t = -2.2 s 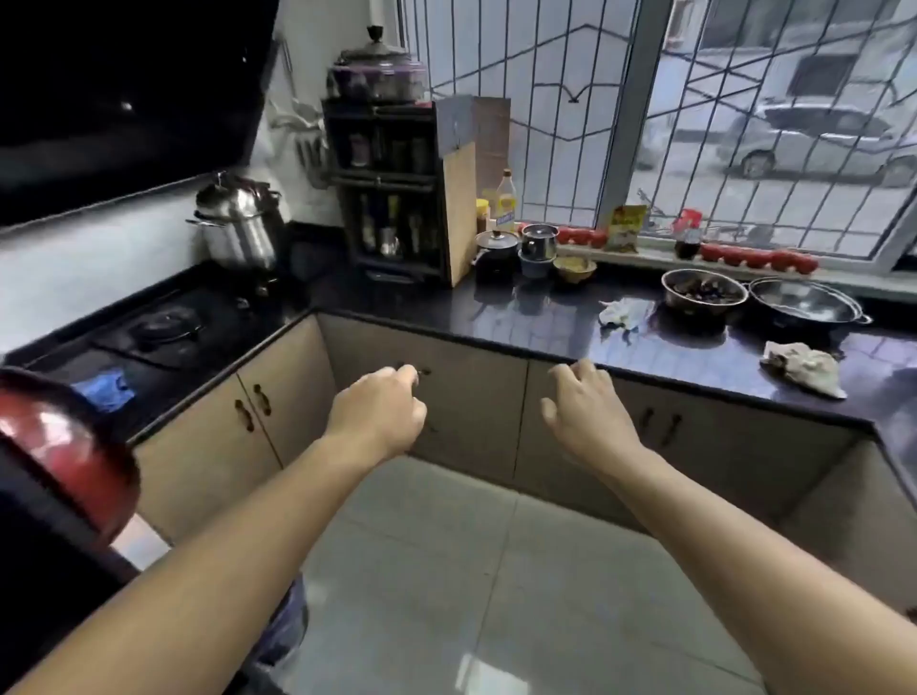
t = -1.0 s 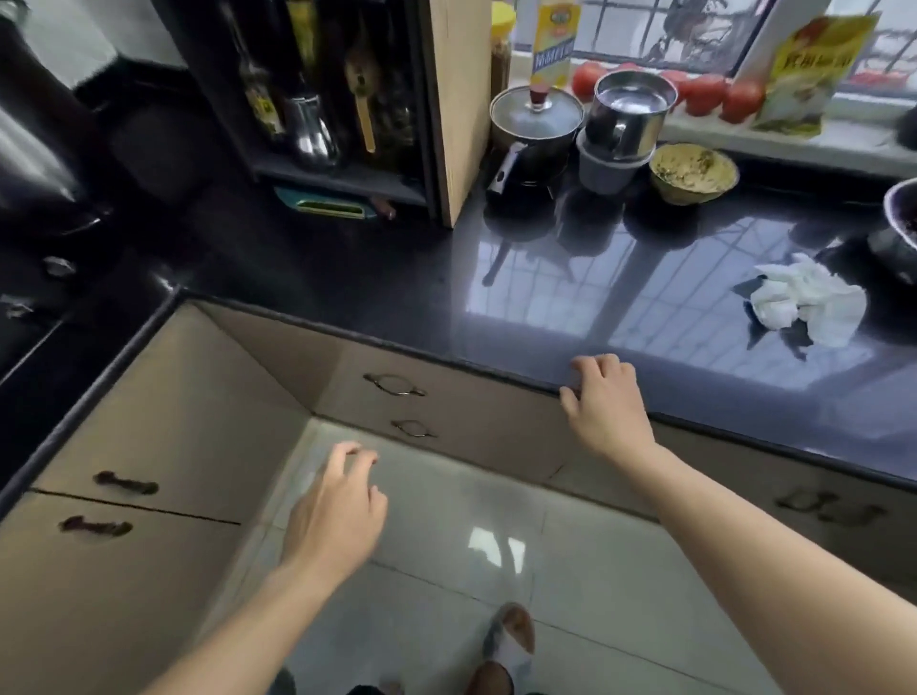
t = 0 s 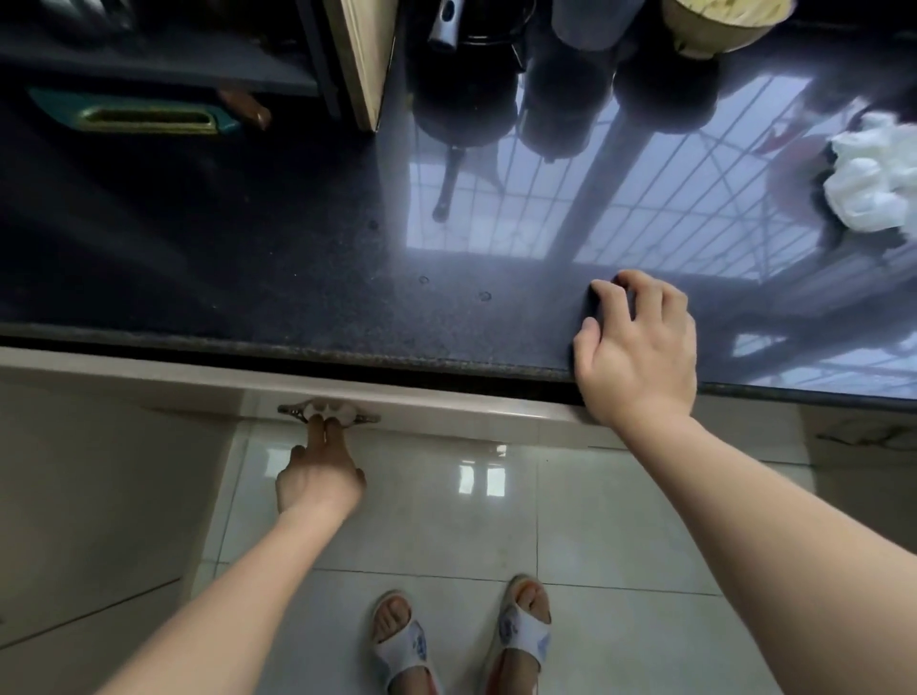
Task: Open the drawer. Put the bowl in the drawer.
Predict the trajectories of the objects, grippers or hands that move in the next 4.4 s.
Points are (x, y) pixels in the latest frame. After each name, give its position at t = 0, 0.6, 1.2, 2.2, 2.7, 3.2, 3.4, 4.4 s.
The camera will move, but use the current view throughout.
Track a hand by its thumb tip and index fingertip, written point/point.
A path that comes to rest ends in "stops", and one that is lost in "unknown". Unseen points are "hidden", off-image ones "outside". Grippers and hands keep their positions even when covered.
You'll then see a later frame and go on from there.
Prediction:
drawer with wire dish rack: (337, 401) (286, 449) (261, 528) (234, 621) outside hidden hidden hidden
left hand: (348, 468)/(328, 418) (263, 575)/(257, 527) (173, 684)/(190, 567) outside/(187, 690) outside unknown
right hand: (596, 321)/(606, 289) (560, 427)/(575, 397) (537, 645)/(525, 619) outside outside unknown

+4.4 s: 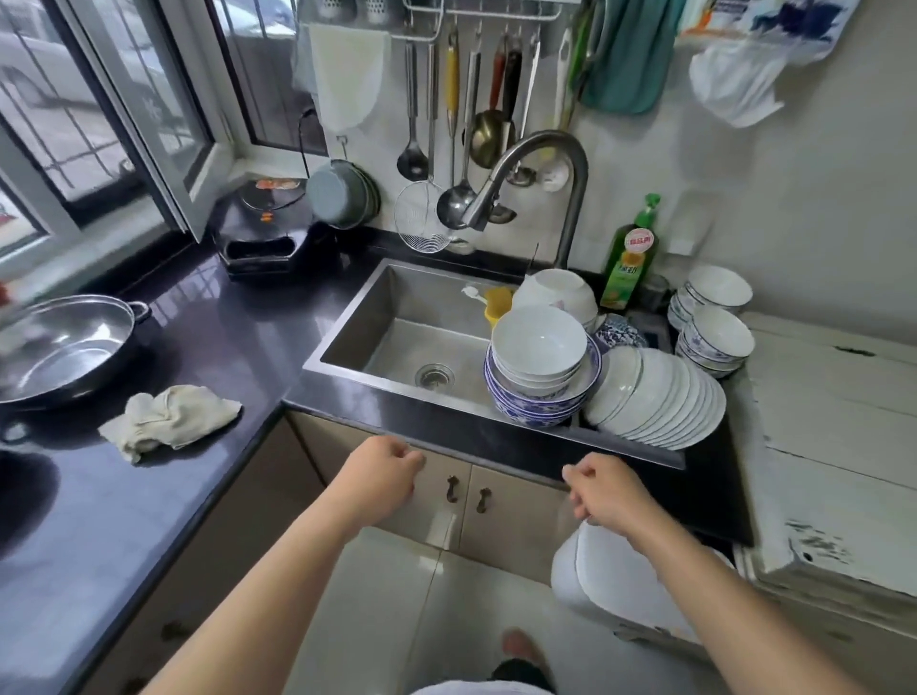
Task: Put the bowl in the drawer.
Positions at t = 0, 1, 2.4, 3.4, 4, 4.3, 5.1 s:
plain white bowl: (539, 344) (547, 324) (442, 407) (454, 400) (457, 409) (409, 468) hidden
plain white bowl: hidden (603, 293) (603, 293) (572, 320) (576, 304) (507, 314) outside
left hand: (413, 458)/(409, 479) (485, 370)/(482, 389) (444, 445)/(425, 425) (450, 443)/(429, 421) (453, 458)/(430, 439) (422, 526)/(396, 505) unknown
right hand: (568, 465)/(573, 486) (589, 320)/(591, 339) (584, 380)/(567, 369) (572, 333)/(583, 331) (583, 322)/(580, 328) (519, 340)/(507, 340) outside

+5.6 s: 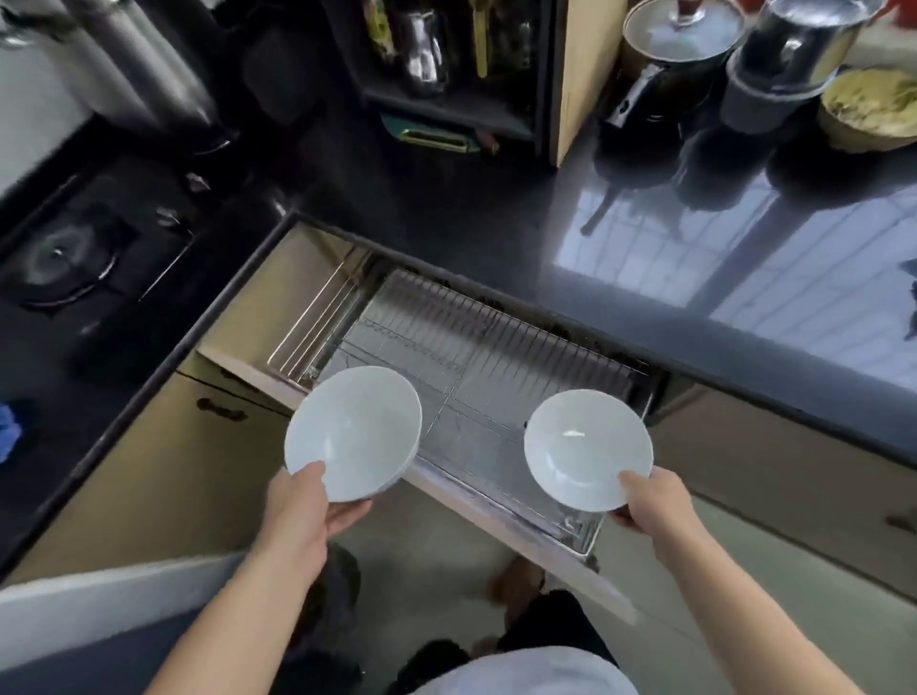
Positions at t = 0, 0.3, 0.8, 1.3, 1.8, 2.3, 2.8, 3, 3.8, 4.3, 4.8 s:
plain white bowl: (354, 433) (380, 383) (350, 365) (405, 387) (438, 405) (443, 402) (448, 389) stops
plain white bowl: (587, 450) (501, 426) (461, 408) (456, 397) hidden hidden hidden hidden hidden hidden hidden
left hand: (326, 467)/(321, 446) (342, 376)/(345, 363) (319, 348)/(320, 342) (374, 354)/(380, 354) (400, 388)/(413, 378) (390, 399)/(411, 394) (649, 478)/(677, 485) outside unknown
right hand: (631, 486)/(616, 480) (531, 442)/(527, 448) (480, 424)/(478, 428) (482, 393)/(470, 414) (473, 416)/(482, 413) (478, 407)/(497, 404) (753, 620)/(724, 623) outside unknown

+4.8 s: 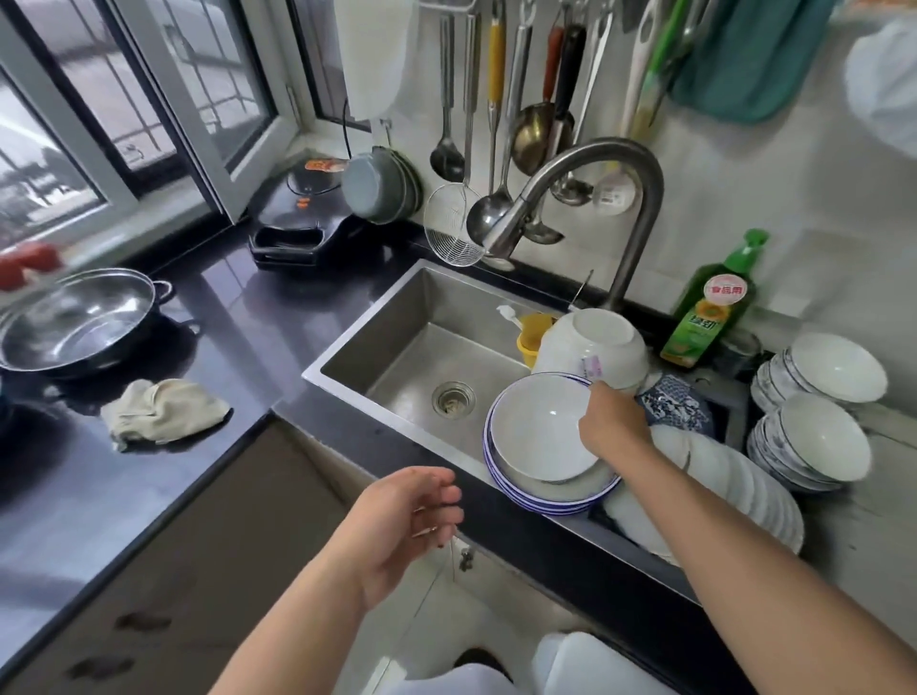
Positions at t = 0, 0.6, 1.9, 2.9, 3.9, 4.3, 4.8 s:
plain white bowl: (546, 426) (394, 477) (308, 518) hidden hidden hidden hidden
blue-and-white patterned bowl: (552, 456) (554, 439) (504, 402) outside outside outside outside
left hand: (436, 485)/(455, 482) (377, 540)/(371, 478) (308, 597)/(290, 541) unknown
right hand: (595, 413)/(597, 390) (596, 424)/(611, 430) (563, 441)/(552, 431) outside outside outside outside

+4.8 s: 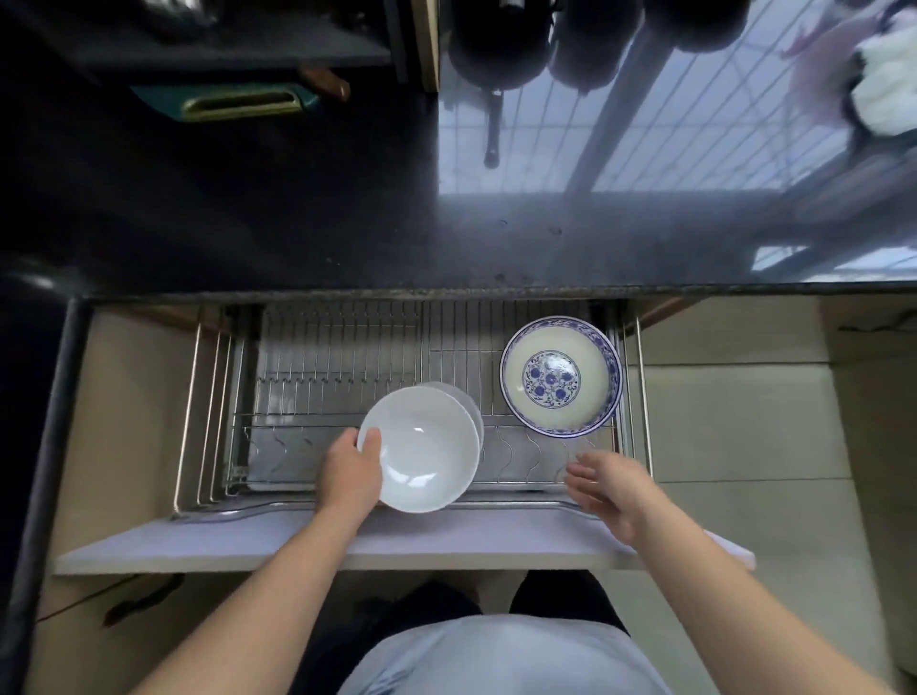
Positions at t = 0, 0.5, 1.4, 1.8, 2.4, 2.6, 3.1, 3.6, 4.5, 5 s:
plain white bowl: (418, 449) (423, 442) (427, 437) (418, 412) stops
left hand: (368, 427)/(375, 448) (379, 422)/(363, 450) (384, 439)/(374, 473) outside outside outside outside outside outside outside
right hand: (577, 461)/(569, 466) (602, 495)/(585, 489) (630, 509)/(613, 500) outside outside outside outside outside outside outside

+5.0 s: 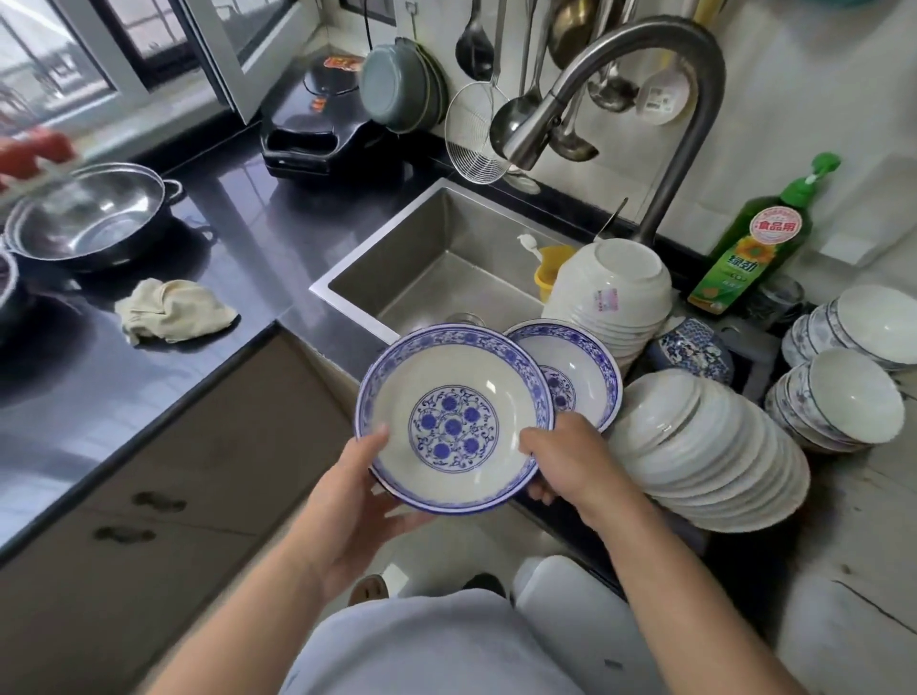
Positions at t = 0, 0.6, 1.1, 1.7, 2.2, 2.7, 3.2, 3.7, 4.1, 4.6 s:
blue-and-white patterned bowl: (454, 417) (357, 440) (290, 489) outside outside outside outside outside outside outside
blue-and-white patterned bowl: (570, 375) (552, 381) (554, 389) (203, 630) outside outside outside outside outside hidden
left hand: (395, 436)/(414, 429) (335, 509)/(331, 482) (273, 567)/(263, 531) outside outside outside outside outside outside outside
right hand: (522, 449)/(519, 455) (547, 424)/(534, 456) (543, 451)/(543, 433) outside/(238, 657) outside outside outside outside outside outside

